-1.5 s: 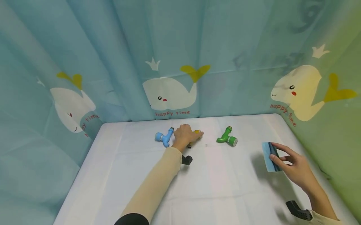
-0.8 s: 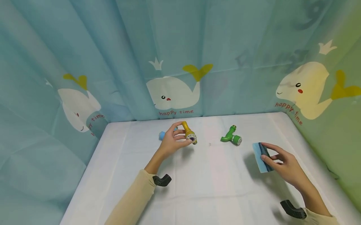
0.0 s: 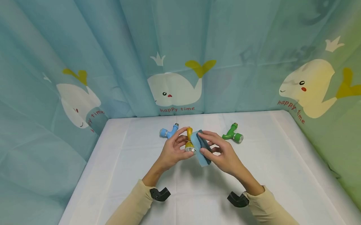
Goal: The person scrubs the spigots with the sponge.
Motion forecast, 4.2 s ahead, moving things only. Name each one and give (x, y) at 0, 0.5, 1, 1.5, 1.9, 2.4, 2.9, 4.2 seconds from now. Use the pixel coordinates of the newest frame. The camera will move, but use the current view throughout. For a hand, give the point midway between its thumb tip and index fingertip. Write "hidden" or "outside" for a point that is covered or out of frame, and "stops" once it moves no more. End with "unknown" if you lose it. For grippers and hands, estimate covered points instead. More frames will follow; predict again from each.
yellow spigot: (190, 140) (191, 142) (189, 142) (187, 143) (185, 142) (186, 141) (183, 138) (180, 131)
blue scouring sponge: (201, 148) (208, 146) (203, 145) (195, 140) (196, 142) (199, 143) (200, 145) hidden
left hand: (192, 140) (192, 141) (190, 142) (189, 142) (186, 143) (187, 142) (183, 138) (175, 130)
right hand: (200, 143) (201, 143) (200, 141) (195, 136) (193, 138) (195, 138) (195, 139) unknown

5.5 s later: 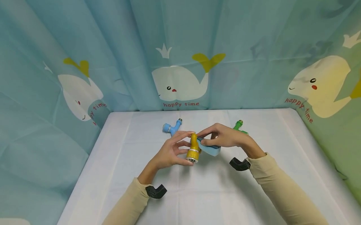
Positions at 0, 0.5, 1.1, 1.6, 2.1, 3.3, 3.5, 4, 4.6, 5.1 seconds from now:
yellow spigot: (194, 147) (194, 146) (189, 141) (187, 140) (187, 141) (189, 144) (190, 147) (191, 143) (191, 144) (194, 149)
blue scouring sponge: (209, 146) (208, 142) (205, 148) (205, 145) (202, 136) (199, 130) (196, 133) (201, 127) (202, 130) (207, 138)
left hand: (193, 147) (194, 148) (189, 143) (187, 140) (187, 139) (189, 141) (190, 141) (190, 140) (192, 145) (196, 152)

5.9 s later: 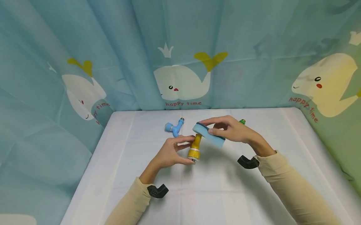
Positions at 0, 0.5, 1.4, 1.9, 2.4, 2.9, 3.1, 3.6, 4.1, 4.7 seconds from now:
yellow spigot: (195, 148) (193, 149) (193, 146) (189, 142) (187, 136) (185, 129) (184, 127) (184, 129) (180, 138) (179, 144)
blue scouring sponge: (209, 134) (208, 140) (210, 149) (206, 146) (204, 144) (200, 139) (205, 133) (203, 137) (217, 137) (221, 138)
left hand: (194, 152) (192, 153) (194, 148) (190, 143) (185, 135) (181, 127) (180, 125) (180, 125) (176, 127) (176, 134)
right hand: (204, 131) (204, 134) (202, 143) (200, 141) (201, 138) (206, 133) (209, 129) (210, 130) (222, 132) (227, 132)

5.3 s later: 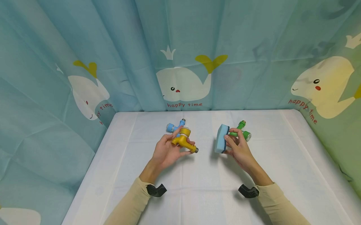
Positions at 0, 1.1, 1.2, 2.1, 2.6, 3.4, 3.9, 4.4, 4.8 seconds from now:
yellow spigot: (183, 141) (192, 143) (192, 143) (189, 135) (192, 139) (192, 145) (193, 144) (196, 145) (197, 146)
blue scouring sponge: (222, 139) (203, 145) (204, 144) (201, 145) (207, 142) (203, 141) (205, 141) (209, 134) (210, 135)
left hand: (178, 131) (192, 143) (192, 144) (191, 141) (192, 142) (192, 146) (193, 146) (195, 148) (196, 149)
right hand: (227, 134) (204, 138) (204, 138) (200, 145) (204, 138) (199, 137) (200, 137) (203, 133) (208, 131)

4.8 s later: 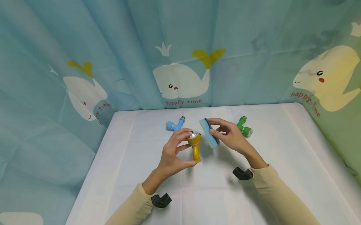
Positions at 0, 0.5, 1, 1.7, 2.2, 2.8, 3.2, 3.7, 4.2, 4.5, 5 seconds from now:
yellow spigot: (196, 145) (198, 144) (193, 138) (185, 133) (185, 132) (186, 132) (187, 135) (189, 137) stops
blue scouring sponge: (209, 133) (210, 141) (204, 136) (200, 137) (200, 131) (206, 129) (205, 146) (198, 140) (199, 134) (200, 129) (200, 128)
left hand: (194, 148) (196, 148) (191, 140) (185, 134) (185, 135) (185, 135) (188, 139) (190, 139) (191, 142) (192, 142) (187, 137)
right hand: (207, 128) (209, 130) (204, 131) (200, 134) (200, 130) (207, 124) (204, 134) (199, 134) (198, 129) (200, 125) (202, 122)

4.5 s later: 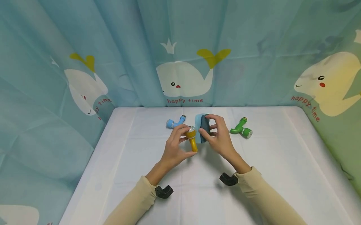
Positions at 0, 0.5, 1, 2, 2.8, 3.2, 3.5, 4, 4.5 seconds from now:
yellow spigot: (192, 139) (190, 139) (187, 138) (184, 137) (185, 139) (190, 136) (195, 129) (212, 125) (210, 124)
blue scouring sponge: (202, 128) (202, 128) (201, 131) (204, 137) (204, 137) (205, 134) (228, 134) (252, 141) (253, 143)
left hand: (194, 141) (189, 136) (189, 135) (180, 132) (181, 133) (184, 130) (192, 123) (212, 120) (209, 123)
right hand: (202, 124) (204, 122) (204, 124) (205, 130) (204, 129) (207, 130) (230, 129) (255, 135) (256, 138)

